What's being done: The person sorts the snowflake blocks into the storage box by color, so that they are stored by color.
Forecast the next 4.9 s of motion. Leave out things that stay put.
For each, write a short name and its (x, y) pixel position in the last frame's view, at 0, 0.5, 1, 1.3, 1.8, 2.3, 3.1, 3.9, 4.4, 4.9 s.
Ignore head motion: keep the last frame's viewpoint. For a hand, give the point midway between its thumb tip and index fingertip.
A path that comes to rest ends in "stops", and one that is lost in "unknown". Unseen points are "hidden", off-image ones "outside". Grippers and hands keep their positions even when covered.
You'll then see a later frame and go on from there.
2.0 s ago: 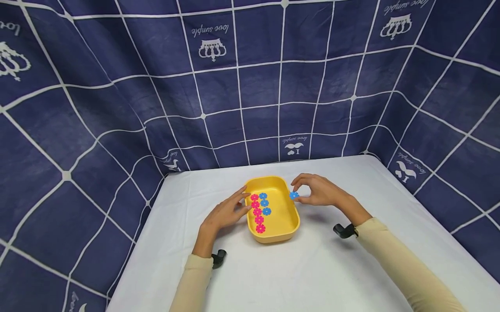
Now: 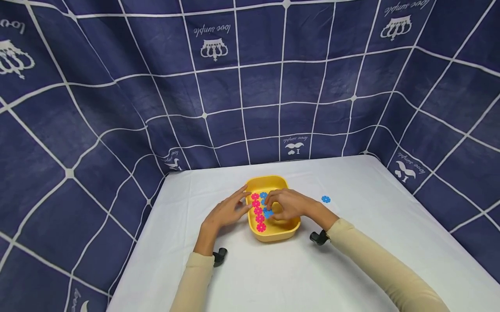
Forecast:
right hand: (267, 218) (266, 215) (264, 213) (264, 211) (266, 220) (267, 222) (262, 210) (260, 202) (272, 190) (277, 192)

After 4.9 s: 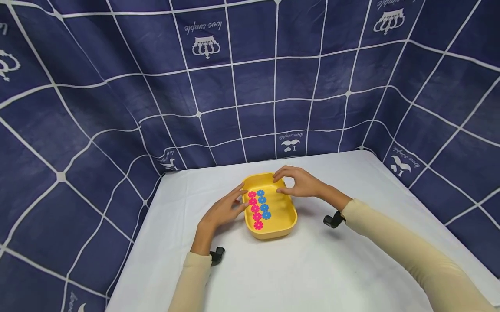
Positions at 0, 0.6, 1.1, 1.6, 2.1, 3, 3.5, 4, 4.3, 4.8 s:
right hand: (273, 189) (286, 191) (302, 189) (315, 188) (320, 188) (322, 192) (323, 195) (324, 197) stops

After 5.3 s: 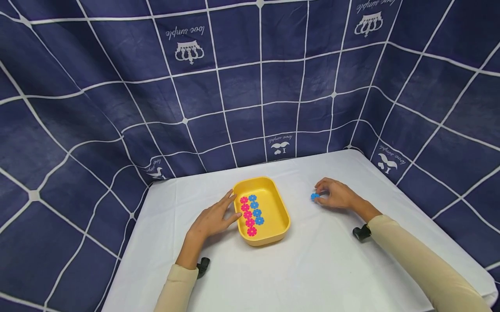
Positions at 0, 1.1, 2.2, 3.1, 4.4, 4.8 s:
blue snowflake block: (315, 197) (309, 188) (275, 201) (261, 212) (257, 222) (259, 228)
right hand: (316, 200) (309, 191) (274, 205) (262, 215) (256, 226) (259, 231)

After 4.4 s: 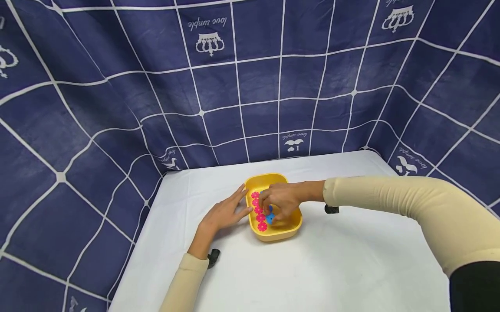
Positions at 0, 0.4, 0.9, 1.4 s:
blue snowflake block: (270, 218) (272, 224) (276, 229) (274, 228)

